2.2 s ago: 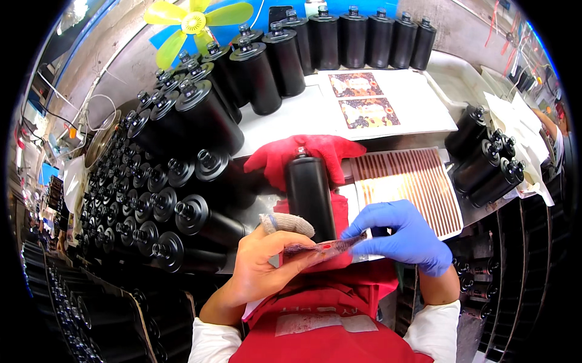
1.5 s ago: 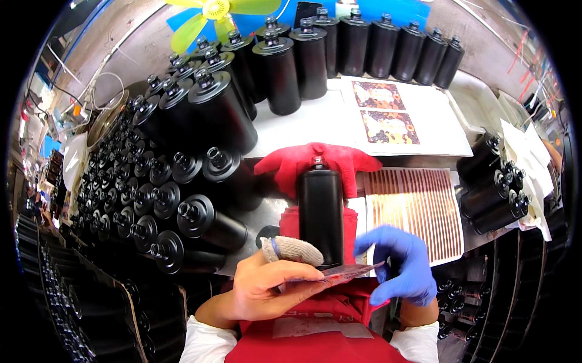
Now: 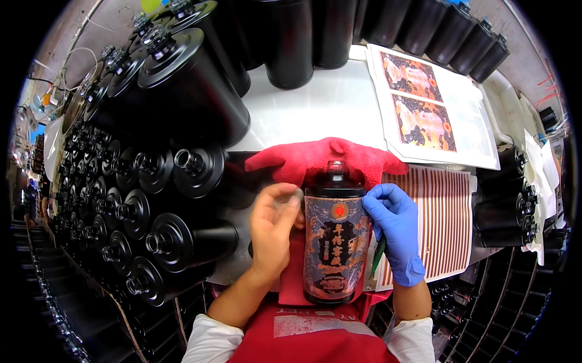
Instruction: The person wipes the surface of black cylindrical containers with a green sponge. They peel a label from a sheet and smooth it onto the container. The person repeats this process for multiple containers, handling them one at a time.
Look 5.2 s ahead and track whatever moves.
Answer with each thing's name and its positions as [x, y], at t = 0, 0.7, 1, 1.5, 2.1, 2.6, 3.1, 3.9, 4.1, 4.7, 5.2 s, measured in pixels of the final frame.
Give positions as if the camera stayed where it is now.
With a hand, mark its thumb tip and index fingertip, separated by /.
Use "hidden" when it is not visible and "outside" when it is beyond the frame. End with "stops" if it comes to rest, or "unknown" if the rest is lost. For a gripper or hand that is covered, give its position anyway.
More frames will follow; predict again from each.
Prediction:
ornate dark and orange label: [336, 245] [340, 247] [338, 248] [340, 245] [338, 242] [333, 247] [333, 253] [335, 256] [335, 251] [329, 256] [331, 257]
green squeegee: [378, 254] [371, 292] [370, 297] hidden hidden [380, 254] [369, 320] [371, 311] [371, 308] [380, 299] [386, 273]
left hand: [296, 205]/[291, 190] [343, 265]/[307, 207] [340, 277]/[308, 216] [341, 260]/[345, 213] [329, 235]/[305, 180] [316, 215]/[300, 168] [321, 275]/[321, 232] [326, 262]/[316, 211] [324, 266]/[318, 215] [323, 219]/[318, 170] [318, 210]/[311, 172]
right hand: [364, 202]/[369, 194] [346, 257]/[353, 217] [344, 268]/[352, 223] [345, 239]/[363, 198] [350, 219]/[360, 186] [368, 198]/[360, 188] [356, 276]/[360, 260] [354, 275]/[364, 244] [348, 280]/[357, 243] [356, 273]/[354, 238] [368, 230]/[355, 217]

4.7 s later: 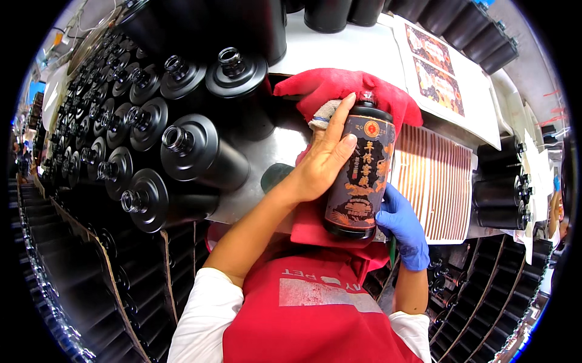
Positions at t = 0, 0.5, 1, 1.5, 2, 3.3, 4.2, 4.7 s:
black cylindrical bottle: [359, 169] [361, 168] [359, 169] [361, 168] [361, 168] [361, 168] [361, 168] [332, 167]
ornate dark and orange label: [361, 172] [364, 172] [361, 173] [362, 172] [362, 172] [362, 172] [362, 172] [333, 171]
green squeegee: [393, 247] [401, 215] [392, 197] [408, 184] [386, 98] [384, 184] [395, 196] [363, 241]
green squeegee: [276, 179] [276, 179] [276, 179] [278, 178] [282, 177] [343, 179] [319, 195] [288, 179]
left hand: [352, 140]/[349, 98] [347, 133]/[339, 103] [328, 116]/[342, 117] [308, 149]/[306, 128] [285, 182]/[280, 165] [336, 168]/[323, 149] [310, 182]/[302, 169] [281, 173]/[275, 164]
right hand: [372, 215]/[368, 182] [389, 163]/[372, 157] [387, 129]/[362, 152] [431, 153]/[399, 156] [383, 114]/[380, 92] [389, 176]/[401, 153] [394, 187]/[407, 169] [367, 236]/[376, 235]

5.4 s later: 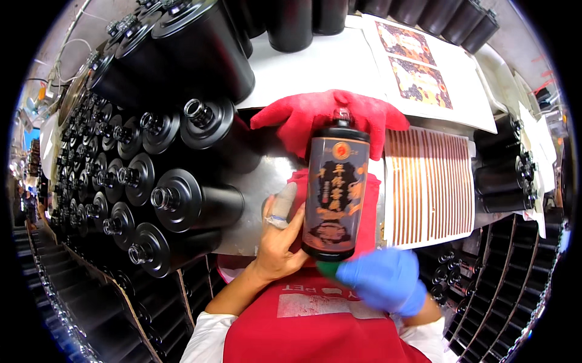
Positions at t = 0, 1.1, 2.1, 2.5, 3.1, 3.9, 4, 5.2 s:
ornate dark and orange label: [336, 194] [353, 192] [340, 194] [343, 193] [336, 194] [362, 193] [364, 195] [357, 185]
green squeegee: [333, 270] [341, 255] [377, 251] [468, 241] [471, 218] hidden hidden hidden
thin gold decal strip: hidden hidden hidden [469, 189] [471, 172] [430, 176] [437, 190] [406, 242]
left hand: [311, 239]/[306, 203] [330, 247]/[317, 220] [329, 258]/[293, 186] [333, 247]/[303, 183] [328, 247]/[299, 184] [349, 251]/[332, 193] [351, 252]/[336, 194] [393, 258]/[405, 189]
right hand: [352, 272]/[341, 261] [353, 279]/[342, 269] [386, 264]/[383, 250] [476, 215]/[476, 217] [477, 196]/[475, 196] [477, 197]/[478, 191] [475, 201]/[477, 194] [448, 258]/[445, 242]

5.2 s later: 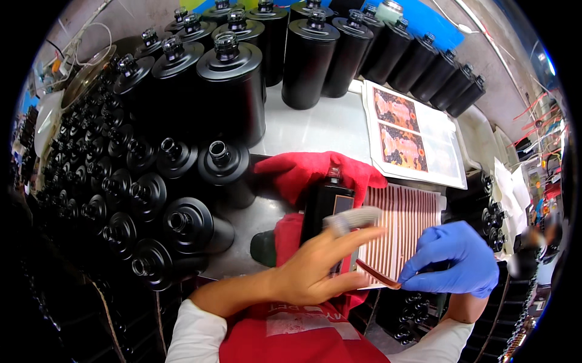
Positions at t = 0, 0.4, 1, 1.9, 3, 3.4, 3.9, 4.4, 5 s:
black cylindrical bottle: [327, 227] [327, 227] [327, 227] [327, 227] [317, 236] [323, 235] [321, 232] [320, 232] [319, 237]
ornate dark and orange label: [342, 227] [342, 227] [342, 227] [342, 227] [315, 240] [322, 233] hidden hidden hidden
green squeegee: hidden [440, 257] [412, 225] [407, 225] [398, 230] [414, 223] [385, 228] stops
thin gold decal strip: [376, 274] [372, 231] [355, 198] [354, 199] [339, 200] [347, 198] [330, 198] stops
left hand: [367, 286]/[377, 237] [322, 234]/[325, 231] [313, 191]/[309, 190] [319, 191]/[304, 183] [317, 306]/[314, 248] [326, 278]/[345, 259] [321, 303]/[311, 248] [319, 301]/[312, 250] [318, 293]/[331, 263]
right hand: [408, 286]/[406, 274] [418, 233]/[418, 228] [395, 203]/[394, 205] [391, 206]/[390, 206] [377, 207]/[376, 210] [394, 203]/[394, 203] [361, 202]/[361, 205] [352, 200]/[349, 203] [355, 199]/[355, 203]

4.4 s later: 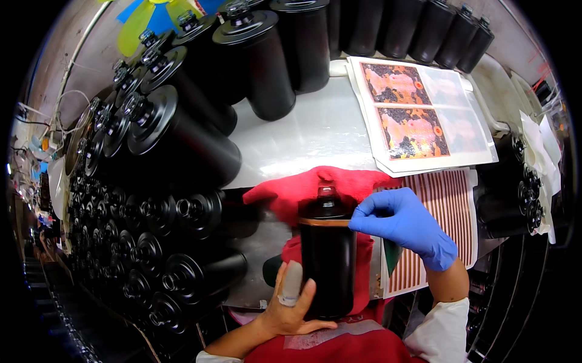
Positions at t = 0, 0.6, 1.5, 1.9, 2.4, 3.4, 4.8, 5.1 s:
ornate dark and orange label: hidden hidden hidden [346, 267] [348, 264] [351, 268] [303, 254] [313, 255]
green squeegee: [392, 252] [396, 247] [390, 248] [384, 278] [393, 263] [406, 238] [372, 227] [369, 227]
thin gold decal strip: [326, 222] [329, 222] [328, 221] [328, 219] [329, 219] [326, 214] [325, 212] [327, 209]
left hand: [334, 326]/[316, 282] [336, 314]/[343, 286] [352, 314]/[358, 282] [303, 279]/[275, 239] [325, 213]/[279, 176] [331, 209]/[273, 171] [344, 317]/[343, 290] [333, 317]/[313, 273]
right hand: [353, 223]/[353, 223] [359, 217]/[362, 218] [355, 215]/[358, 218] [350, 251]/[351, 250] [349, 260]/[352, 258] [409, 227]/[408, 203] [370, 217]/[380, 196] [371, 214]/[376, 198]

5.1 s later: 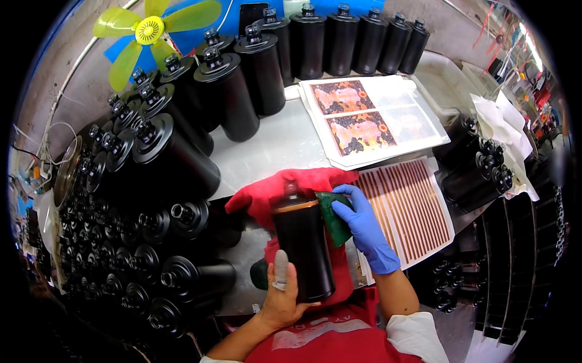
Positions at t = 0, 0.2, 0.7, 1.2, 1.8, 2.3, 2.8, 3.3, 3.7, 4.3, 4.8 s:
ornate dark and orange label: [290, 248] [296, 248] [310, 247] [298, 251] [304, 249] [316, 244] stops
green squeegee: [335, 217] [322, 211] [333, 217] [445, 247] [450, 226] [444, 243] [416, 311] [419, 285] [426, 295] [429, 321] [408, 288]
thin gold decal strip: [296, 207] [288, 206] [295, 203] [282, 205] [288, 203] [294, 199] stops
thin gold decal strip: hidden hidden hidden [435, 200] [436, 190] [393, 219] [363, 296] [355, 279] [360, 284] [376, 312] [339, 288]
left hand: [322, 307]/[293, 264] [337, 307]/[325, 274] [321, 297]/[295, 258] [303, 289]/[267, 255] [308, 288]/[275, 255] [321, 285]/[285, 255] [349, 302]/[341, 309] [302, 306]/[299, 300] [318, 289]/[280, 255] [339, 315]/[338, 300] [297, 300]/[294, 299]
right hand: [334, 205]/[336, 192] [321, 200]/[325, 183] [330, 206]/[334, 192] [445, 224]/[453, 223] [448, 205]/[447, 207] [422, 221]/[422, 220] [389, 292]/[390, 277] [402, 268]/[403, 269] [408, 280]/[410, 277] [418, 313]/[418, 300] [389, 274]/[391, 272]

